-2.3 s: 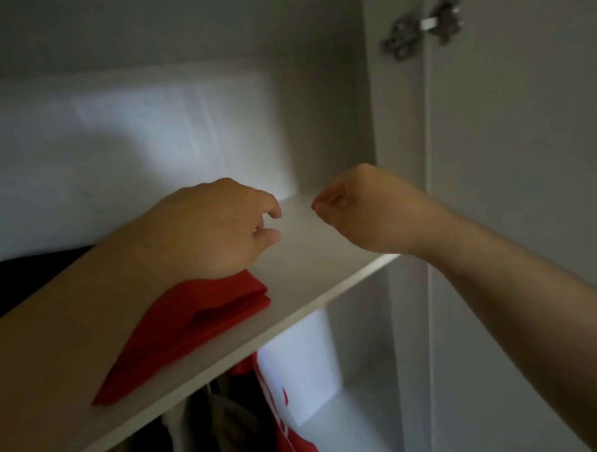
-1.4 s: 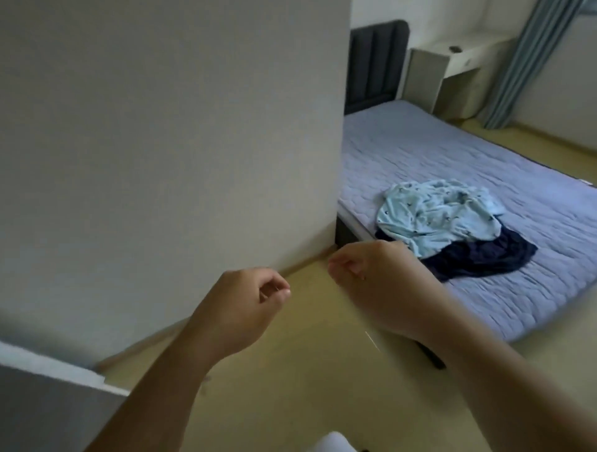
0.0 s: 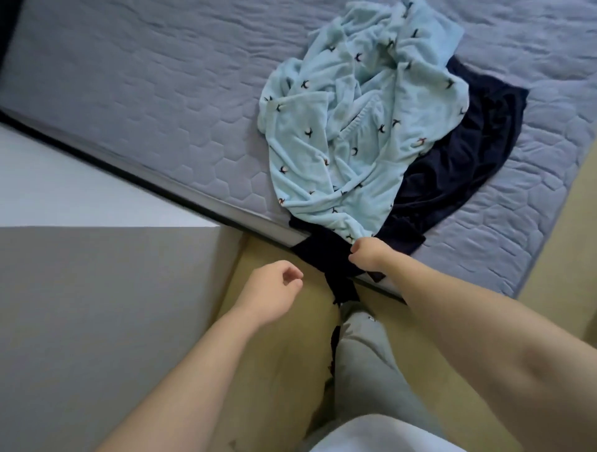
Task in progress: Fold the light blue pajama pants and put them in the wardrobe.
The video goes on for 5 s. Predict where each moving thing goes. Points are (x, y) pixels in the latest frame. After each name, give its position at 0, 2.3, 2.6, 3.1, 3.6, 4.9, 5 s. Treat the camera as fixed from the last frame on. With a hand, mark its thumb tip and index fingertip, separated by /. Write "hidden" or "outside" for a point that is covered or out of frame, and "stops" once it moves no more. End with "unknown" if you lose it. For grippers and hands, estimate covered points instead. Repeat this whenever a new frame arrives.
light blue patterned pajama pants: (354, 149) (444, 131) (489, 144) (452, 118) (409, 111) (444, 192) (443, 194)
left hand: (300, 278)/(303, 277) (400, 192)/(418, 239) unknown

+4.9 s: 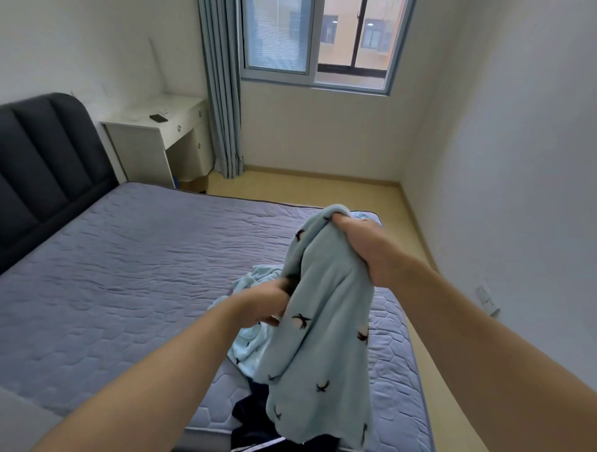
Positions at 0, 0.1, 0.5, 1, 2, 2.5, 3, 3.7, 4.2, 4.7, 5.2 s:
light blue patterned pajama pants: (322, 326) (322, 327) (330, 322) (294, 308) (300, 316) (328, 309) (340, 241) (338, 222) (345, 227) (340, 224) (304, 227)
left hand: (301, 307)/(308, 291) (305, 327)/(311, 302) (290, 270)/(300, 278) (290, 236)/(321, 202) (334, 227)/(323, 217) (272, 320)/(285, 314) (231, 137)/(253, 135) (264, 87)/(260, 90) (263, 140)/(269, 115) (269, 104)/(268, 97) (317, 95)/(299, 68)
right hand: (327, 216)/(324, 230) (332, 212)/(324, 226) (364, 212)/(361, 219) (316, 261)/(310, 238) (339, 250)/(326, 211) (356, 200)/(371, 195) (432, 153)/(433, 150) (471, 142)/(461, 130) (443, 151)/(448, 143) (428, 165)/(426, 149) (350, 226)/(320, 237)

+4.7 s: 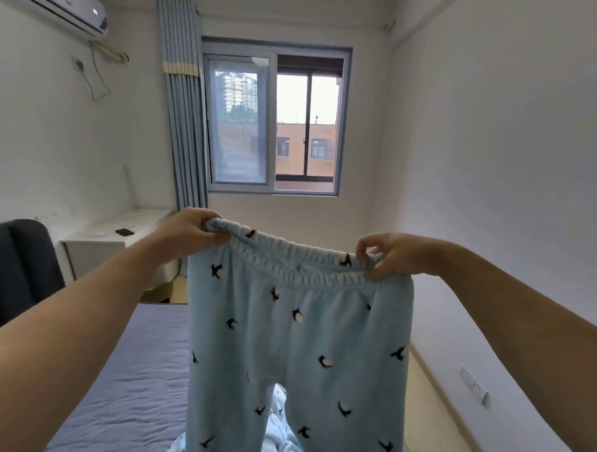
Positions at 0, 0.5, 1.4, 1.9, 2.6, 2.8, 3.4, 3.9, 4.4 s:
light blue patterned pajama pants: (300, 340) (266, 350) (296, 353) (282, 376) (290, 367) (278, 347) (291, 325) (314, 314) (312, 313)
left hand: (229, 238)/(228, 234) (268, 230)/(252, 212) (277, 260)/(287, 260) (265, 300)/(274, 290) (288, 273)/(282, 269) (278, 246)/(273, 242) (283, 226)/(262, 217) (274, 213)/(276, 200) (278, 216)/(280, 205)
right hand: (364, 279)/(359, 266) (307, 344)/(283, 358) (348, 294)/(342, 296) (324, 310)/(319, 313) (335, 310)/(310, 314) (325, 326)/(309, 298) (334, 237)/(335, 223) (329, 219)/(337, 194) (329, 227)/(338, 201)

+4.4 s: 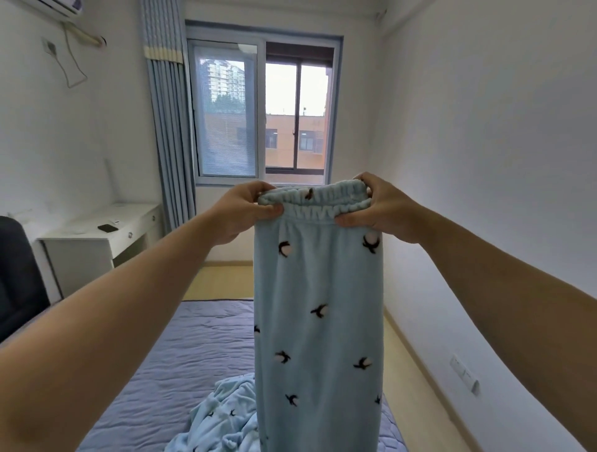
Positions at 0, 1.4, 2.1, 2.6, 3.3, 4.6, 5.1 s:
light blue patterned pajama pants: (319, 317) (310, 339) (308, 363) (280, 358) (263, 232) outside outside
left hand: (280, 213)/(282, 201) (273, 216)/(272, 208) (250, 255)/(284, 264) (252, 272)/(259, 268) (238, 194)/(242, 180) outside outside
right hand: (337, 224)/(344, 197) (330, 234)/(348, 204) (372, 280)/(330, 284) (308, 283)/(307, 276) (288, 201)/(295, 190) outside outside

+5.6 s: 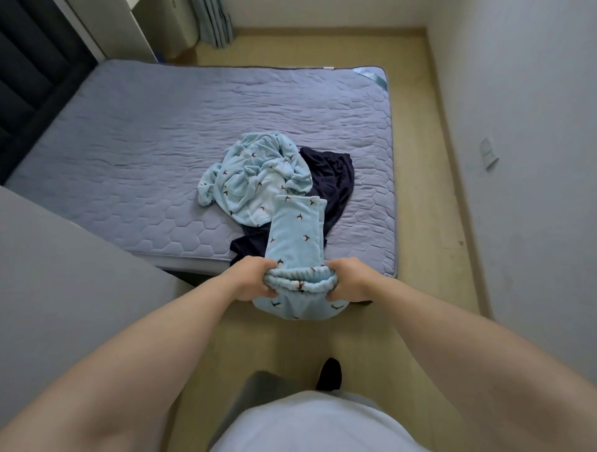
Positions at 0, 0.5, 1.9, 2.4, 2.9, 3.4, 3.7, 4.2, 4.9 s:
light blue patterned pajama pants: (298, 266) (292, 226) (299, 231) (299, 233) (303, 224) (317, 224) (331, 211) (323, 221) (319, 228)
left hand: (274, 294)/(268, 284) (274, 229)/(273, 218) (291, 204)/(289, 196) (291, 204)/(292, 197) (300, 196)/(304, 187) (330, 244)/(313, 225) (347, 224)/(329, 203) (298, 223)/(292, 223) (304, 237)/(291, 236)
right hand: (329, 298)/(331, 282) (314, 234)/(316, 223) (313, 201)/(316, 197) (315, 205)/(314, 198) (308, 203)/(317, 197) (324, 198)/(331, 191) (333, 192)/(341, 179) (325, 214)/(328, 200) (302, 255)/(305, 243)

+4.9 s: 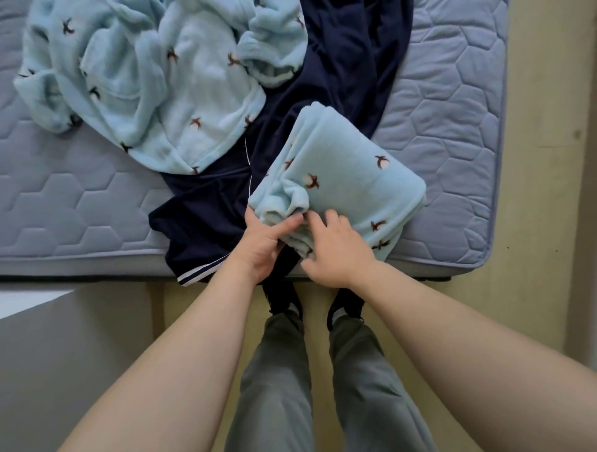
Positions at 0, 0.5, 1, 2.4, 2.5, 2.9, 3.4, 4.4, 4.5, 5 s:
light blue patterned pajama pants: (338, 182) (338, 187) (349, 184) hidden hidden hidden hidden hidden hidden hidden
left hand: (305, 217)/(273, 199) (301, 195)/(278, 211) (341, 197)/(306, 178) unknown
right hand: (303, 256)/(307, 219) (341, 237)/(366, 250) (363, 246)/(401, 257) unknown

